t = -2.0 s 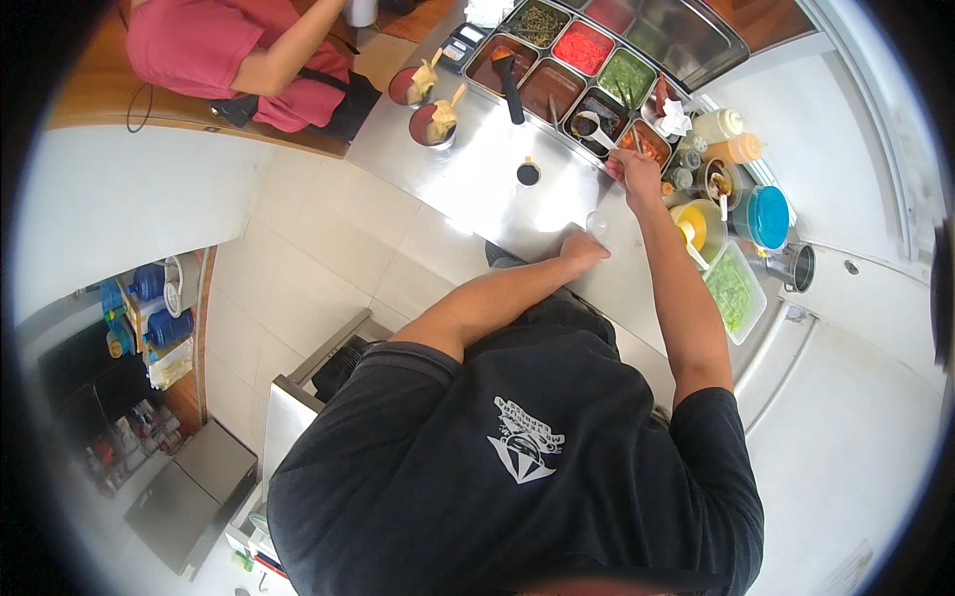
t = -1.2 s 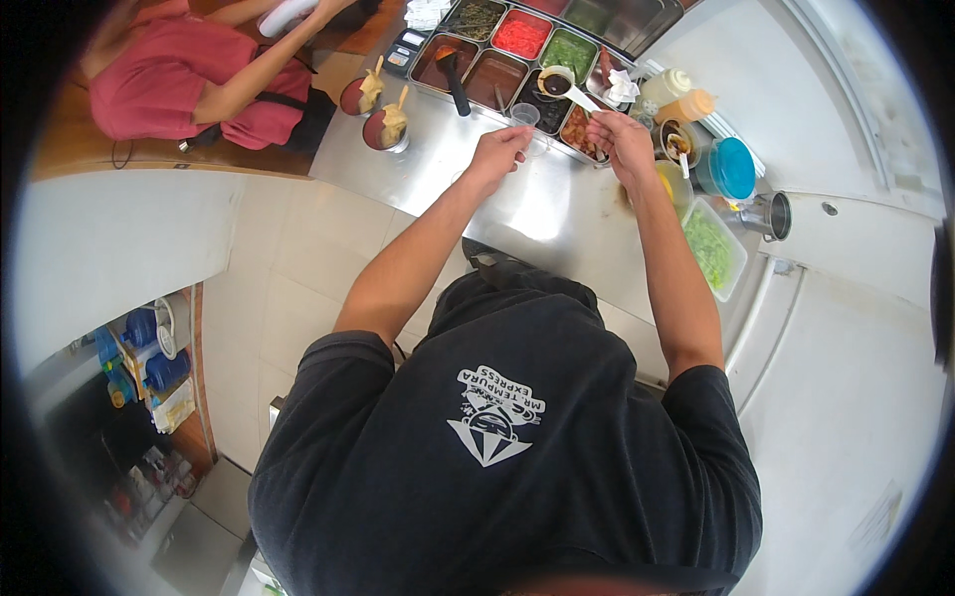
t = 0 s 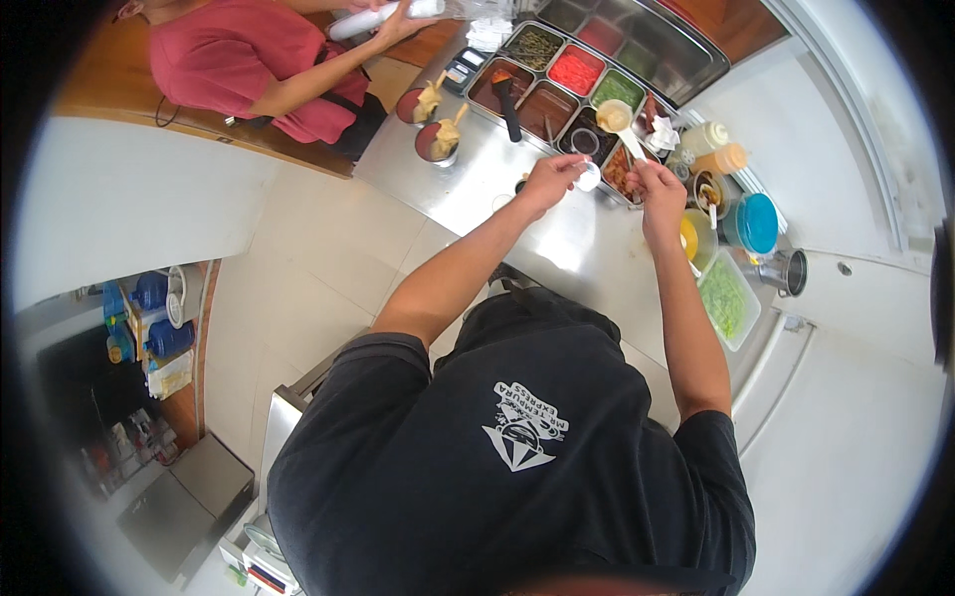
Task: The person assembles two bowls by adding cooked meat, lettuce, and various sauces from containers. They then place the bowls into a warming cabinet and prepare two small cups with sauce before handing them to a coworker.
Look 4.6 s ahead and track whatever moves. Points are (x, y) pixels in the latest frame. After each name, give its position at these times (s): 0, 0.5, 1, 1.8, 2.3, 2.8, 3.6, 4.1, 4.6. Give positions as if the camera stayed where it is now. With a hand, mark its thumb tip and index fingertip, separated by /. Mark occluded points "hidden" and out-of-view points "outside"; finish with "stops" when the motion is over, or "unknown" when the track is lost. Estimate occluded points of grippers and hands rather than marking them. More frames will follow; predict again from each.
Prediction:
white plastic ladle: (624, 130) (608, 132) (619, 136) (597, 146) (786, 265) (775, 256) hidden hidden hidden
small clear sauce cup with hinged lid: (585, 145) (563, 213) (554, 220) stops
stack of white disposable cups: (366, 21) (366, 21) (366, 21) (366, 21) (366, 21) (366, 21) (366, 21) (409, 59) (399, 57)
left hand: (586, 167)/(589, 162) (560, 237)/(566, 232) (552, 241)/(558, 238) (523, 238)/(523, 240) (496, 233)/(492, 238) (472, 321)/(465, 320) (373, 139)/(368, 138) (402, 105)/(406, 102) (419, 86)/(427, 84)
right hand: (641, 163)/(637, 162) (624, 157)/(617, 155) (632, 164)/(625, 164) (609, 171)/(603, 172) (780, 293)/(776, 288) (782, 267)/(783, 266) (667, 188)/(653, 169) (456, 70)/(460, 65) (450, 77)/(455, 75)

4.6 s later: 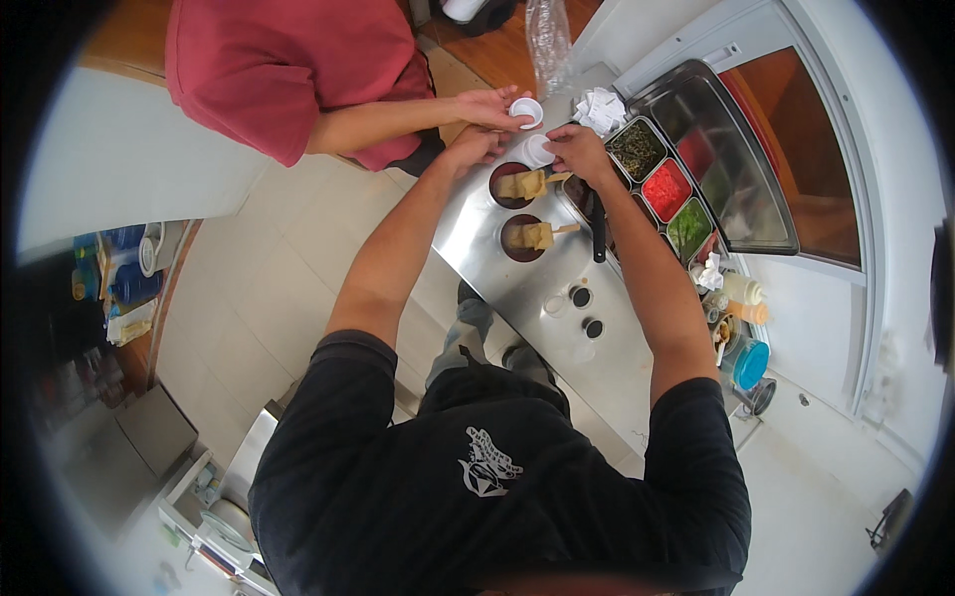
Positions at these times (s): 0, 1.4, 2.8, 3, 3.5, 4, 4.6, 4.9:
stack of white disposable cups: (539, 150) (527, 113) (738, 252) (772, 347) (813, 445) (833, 446) (823, 459) (835, 464)
left hand: (505, 136)/(510, 133) (512, 81)/(545, 120) (747, 211)/(720, 210) (788, 301)/(770, 287) (790, 430)/(819, 409) (847, 432)/(869, 434) (866, 397)/(874, 413) (871, 390)/(884, 395)
right hand: (544, 144)/(547, 141) (545, 87)/(534, 113) (748, 229)/(728, 212) (783, 306)/(776, 291) (813, 409)/(818, 390) (832, 427)/(840, 411) (817, 446)/(824, 429) (831, 451)/(838, 433)

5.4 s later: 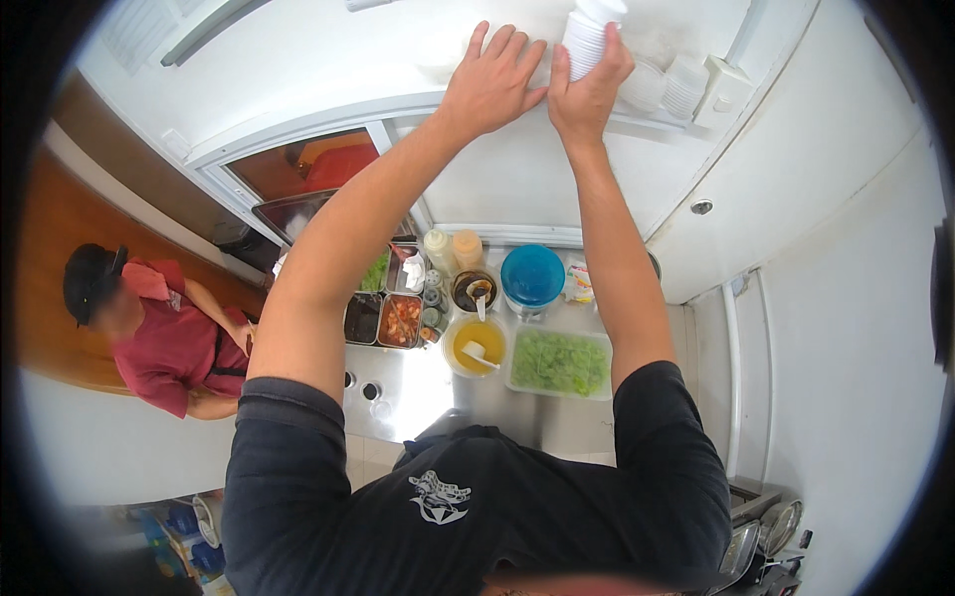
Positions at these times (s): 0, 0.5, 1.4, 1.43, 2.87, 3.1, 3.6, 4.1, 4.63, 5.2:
wooden door: (57, 283) (57, 283) (57, 283) (57, 283) (158, 242) (149, 222) (150, 268) (136, 330) (152, 326) (152, 326)
left hand: (540, 85)/(542, 49) (550, 68)/(554, 24) (594, 15)/(576, 3) (593, 16)/(575, 4) (239, 198)/(241, 191) (241, 206)/(241, 203) (216, 292)/(212, 284) (232, 389)/(234, 382) (365, 392)/(363, 359) (355, 395)/(356, 375)
right hand: (558, 49)/(617, 27) (559, 65)/(600, 37) (572, 76)/(606, 47) (572, 76)/(606, 47) (390, 407)/(395, 401) (367, 425)/(374, 424) (217, 412)/(222, 385) (252, 328)/(266, 287) (382, 398)/(397, 374) (382, 399)/(393, 386)

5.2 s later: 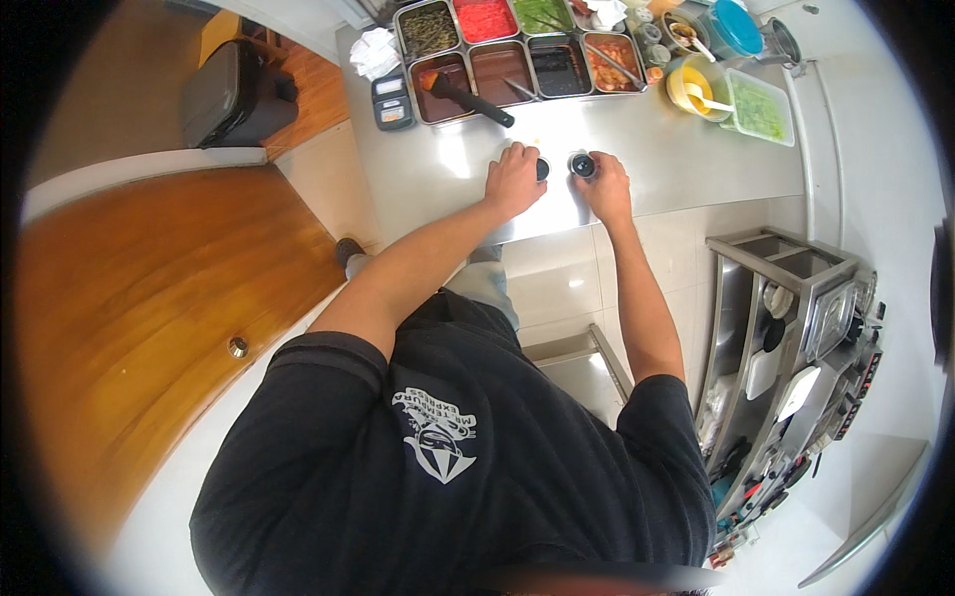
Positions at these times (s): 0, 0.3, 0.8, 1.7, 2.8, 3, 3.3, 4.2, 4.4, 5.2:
small clear sauce cup with hinged lid: (583, 165) (543, 181) (338, 172) (210, 26) outside hidden hidden hidden hidden hidden
small clear sauce cup with hinged lid: (539, 170) (487, 183) (302, 177) (203, 49) outside hidden hidden hidden hidden hidden
left hand: (540, 184)/(533, 157) (489, 197)/(485, 168) (312, 188)/(304, 162) (210, 50)/(203, 46) outside unknown
right hand: (580, 177)/(591, 155) (540, 194)/(553, 169) (354, 182)/(359, 154) (221, 32)/(224, 16) outside unknown

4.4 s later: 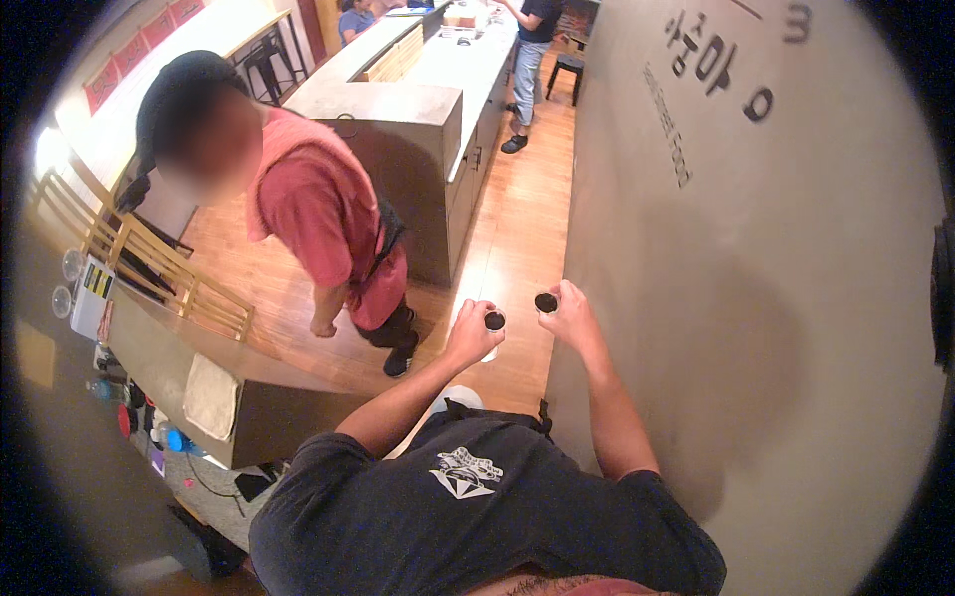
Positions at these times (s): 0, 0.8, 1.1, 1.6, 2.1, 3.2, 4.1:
small clear sauce cup with hinged lid: (546, 302) (534, 108) (504, 85) (475, 85) (472, 83) hidden hidden
small clear sauce cup with hinged lid: (494, 320) (503, 124) (484, 100) (466, 93) (463, 91) hidden hidden
left hand: (501, 331)/(491, 308) (508, 128)/(498, 120) (489, 103)/(478, 97) (471, 94)/(459, 91) (470, 92)/(452, 90) (502, 331)/(502, 339) (463, 492)/(469, 497)
right hand: (544, 311)/(556, 292) (533, 112)/(535, 103) (507, 89)/(505, 80) (479, 87)/(473, 81) (476, 85)/(468, 76) (476, 266)/(477, 265) (376, 356)/(377, 349)

